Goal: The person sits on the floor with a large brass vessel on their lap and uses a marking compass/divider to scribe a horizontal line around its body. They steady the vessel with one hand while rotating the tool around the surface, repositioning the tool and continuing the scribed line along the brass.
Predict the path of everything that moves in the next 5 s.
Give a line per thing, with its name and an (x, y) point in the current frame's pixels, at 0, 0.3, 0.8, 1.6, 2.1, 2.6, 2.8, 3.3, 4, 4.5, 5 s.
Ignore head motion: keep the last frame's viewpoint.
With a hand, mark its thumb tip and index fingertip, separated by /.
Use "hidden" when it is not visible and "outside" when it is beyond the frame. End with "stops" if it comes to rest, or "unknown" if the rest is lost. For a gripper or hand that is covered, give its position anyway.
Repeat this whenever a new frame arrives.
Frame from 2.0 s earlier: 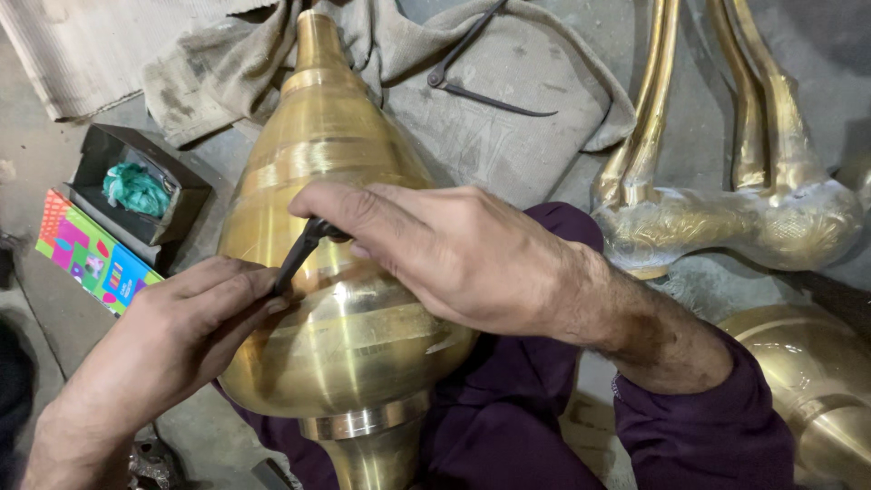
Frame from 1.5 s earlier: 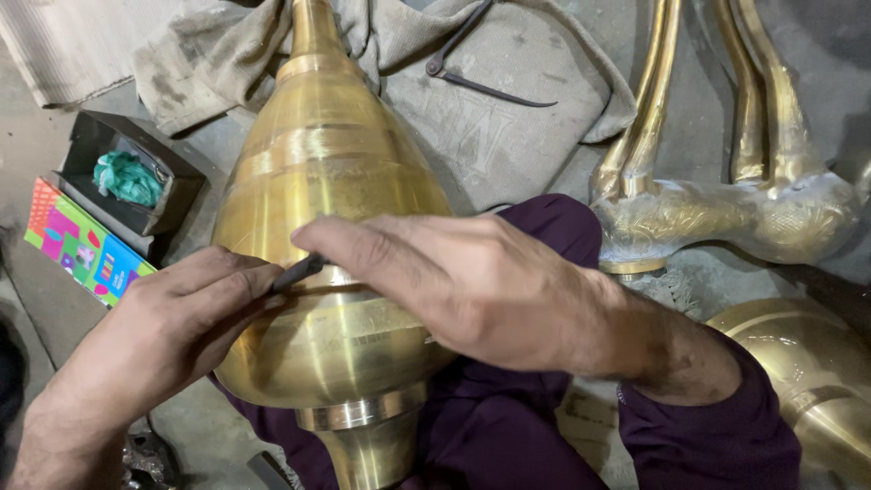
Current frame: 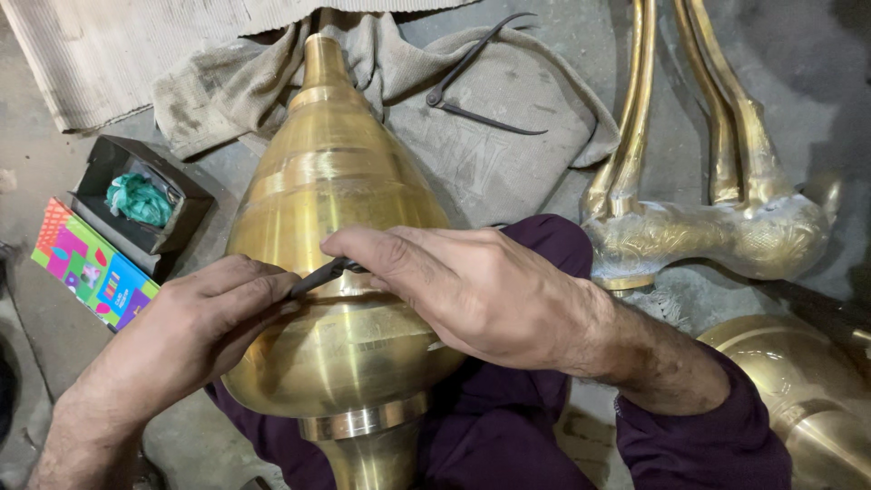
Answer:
large teardrop-shaped brass vessel: (343, 269) (335, 275) (300, 307) (238, 317) (236, 315) (247, 314) (243, 318) (222, 330) (294, 298) (345, 275) (343, 289)
long black metal divider: (340, 264) (355, 252) (330, 275) (166, 300) (171, 290) (176, 280) (171, 292) (154, 259) (353, 222) (360, 209) (359, 204)
left hand: (279, 325)/(294, 287) (275, 324)/(295, 285) (269, 326)/(287, 295) (250, 312)/(285, 289) (236, 314)/(274, 296) (241, 314)/(287, 284) (236, 316)/(285, 284) (238, 322)/(260, 296) (284, 312)/(275, 287) (295, 302)/(288, 279) (292, 304)/(285, 280)
right hand: (375, 288)/(330, 224) (372, 279)/(328, 231) (320, 329)/(240, 265) (62, 348)/(19, 333) (103, 319)/(79, 303) (101, 308)/(85, 292) (83, 324)/(71, 311) (122, 311)/(99, 277) (278, 245)/(289, 259) (303, 224)/(303, 250) (301, 214)/(307, 243)

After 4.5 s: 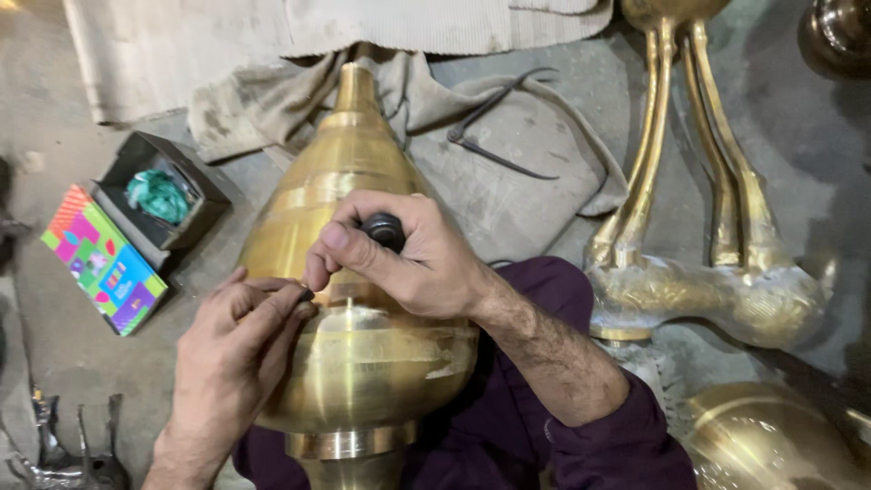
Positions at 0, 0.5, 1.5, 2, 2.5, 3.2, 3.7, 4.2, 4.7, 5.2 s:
large teardrop-shaped brass vessel: (357, 293) (360, 299) (338, 309) (350, 297) (358, 284) (359, 284) (359, 293) (360, 304) (333, 335) (333, 335)
long black metal divider: (382, 231) (374, 232) (345, 269) (378, 223) (375, 227) (371, 230) (376, 231) outside outside outside
left hand: (305, 314)/(302, 290) (303, 315)/(300, 291) (303, 323)/(297, 299) (302, 315)/(301, 287) (303, 313)/(304, 281) (300, 313)/(304, 280) (298, 315)/(299, 283) (361, 461)/(369, 426) (245, 467)/(231, 452) outside
right hand: (333, 240)/(327, 264) (332, 231)/(331, 258) (338, 241)/(346, 263) (335, 240)/(331, 257) (334, 239)/(325, 264) (330, 240)/(327, 267) (321, 247)/(314, 267) outside (575, 437)/(590, 432) (540, 436)/(559, 414)

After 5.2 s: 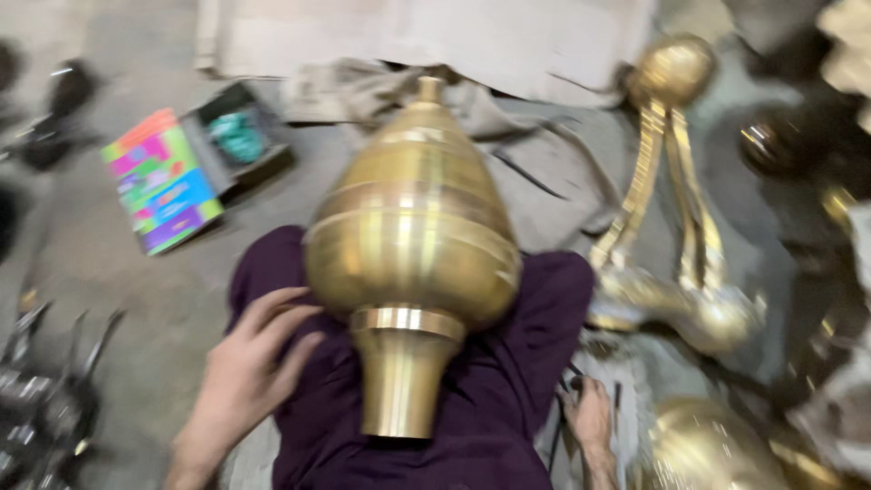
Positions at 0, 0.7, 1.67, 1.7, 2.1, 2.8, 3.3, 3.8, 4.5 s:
short black metal divider: (577, 377) (573, 381) (448, 334) (450, 333) (453, 347) (461, 360) (457, 133) (474, 119) (473, 137)
left hand: (316, 341)/(313, 311) (335, 364)/(335, 338) (430, 360)/(419, 377) (433, 360)/(421, 377) (441, 376)/(430, 392) (442, 387)/(432, 387) (413, 162)/(445, 160) (447, 179)/(458, 141) (418, 155)/(432, 139)
right hand: (551, 378)/(568, 361) (538, 357)/(551, 325) (428, 344)/(430, 357) (430, 343)/(433, 356) (434, 358)/(439, 372) (449, 363)/(447, 348) (454, 128)/(437, 124) (449, 115)/(439, 83) (434, 120)/(439, 119)

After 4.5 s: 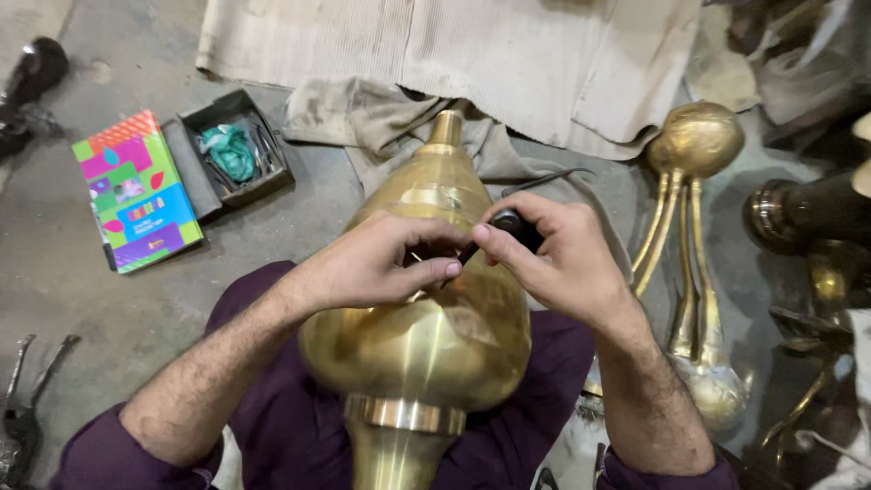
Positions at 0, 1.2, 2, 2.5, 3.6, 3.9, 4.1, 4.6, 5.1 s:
short black metal divider: (506, 226) (485, 182) (494, 202) (482, 194) (482, 203) (482, 203) (481, 203) (483, 210) (491, 200)
left hand: (457, 272)/(472, 248) (458, 240)/(473, 241) (442, 257)/(460, 236) (442, 254)/(458, 241) (440, 260)/(455, 244) (439, 260)/(455, 243) (439, 261)/(454, 243) (437, 264)/(451, 250) (446, 257)/(465, 243)
right hand: (479, 234)/(482, 228) (468, 193)/(467, 187) (490, 216)/(475, 192) (476, 207)/(462, 183) (474, 216)/(461, 186) (475, 217)/(461, 186) (474, 216)/(461, 187) (474, 225)/(462, 192) (481, 216)/(471, 186)

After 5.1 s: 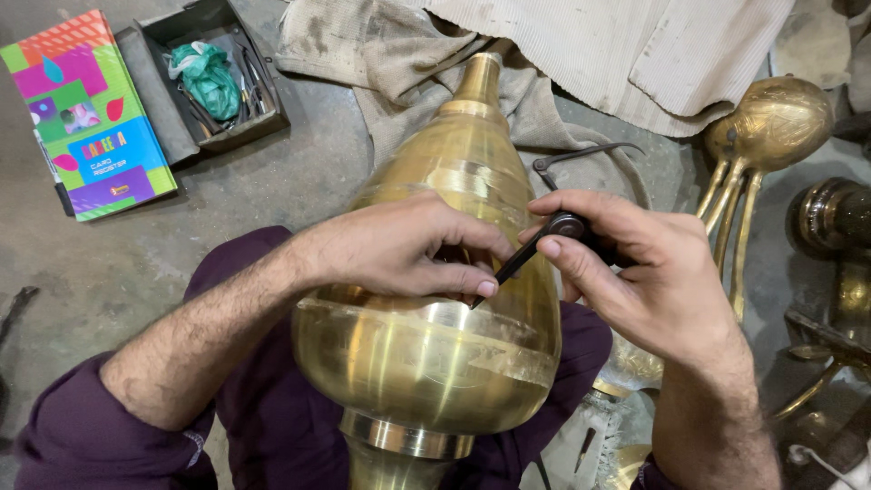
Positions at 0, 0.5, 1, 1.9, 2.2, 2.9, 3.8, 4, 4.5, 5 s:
large teardrop-shaped brass vessel: (431, 289) (428, 287) (428, 290) (427, 290) (436, 300) (516, 314) (548, 307) stops
short black metal divider: (563, 227) (563, 229) (561, 234) (550, 258) (546, 273) (600, 294) (580, 293) (580, 295) (578, 294) (569, 279)
left hand: (492, 297)/(514, 270) (488, 296)/(512, 273) (487, 301)/(512, 274) (482, 310)/(501, 290) (496, 319)/(506, 294) (515, 331)/(529, 299) (513, 326)/(522, 293) stops
right hand: (547, 249)/(539, 204) (547, 248)/(538, 206) (546, 250)/(539, 210) (531, 278)/(532, 230) (535, 297)/(542, 248) (592, 314)/(584, 282) (598, 320)/(594, 287) (593, 322)/(594, 292) (592, 320)/(600, 288) (579, 303)/(578, 284)

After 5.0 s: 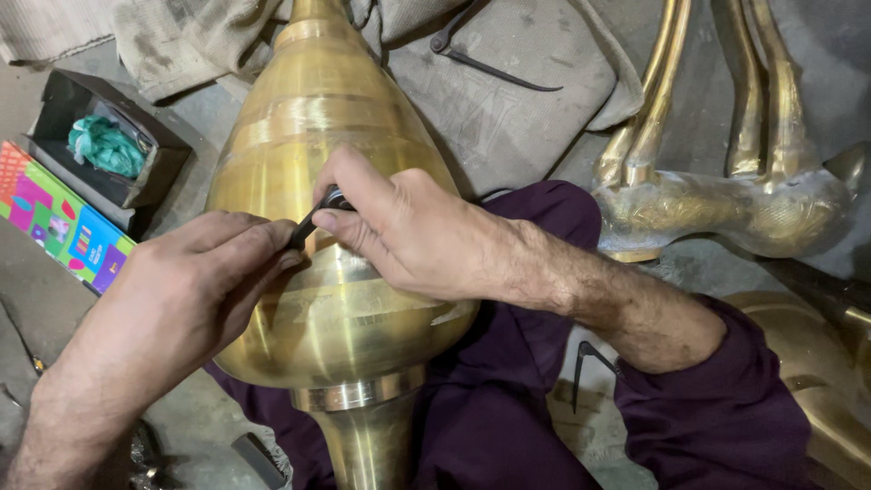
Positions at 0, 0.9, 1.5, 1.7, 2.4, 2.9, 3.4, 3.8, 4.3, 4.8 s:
large teardrop-shaped brass vessel: (338, 234) (349, 233) stops
right hand: (327, 228)/(332, 204) (335, 230)/(345, 200) (336, 233)/(346, 212) (330, 237)/(341, 215) (335, 237)/(349, 217) (336, 238)/(350, 218) (332, 236)/(346, 216) (333, 235)/(347, 209) stops

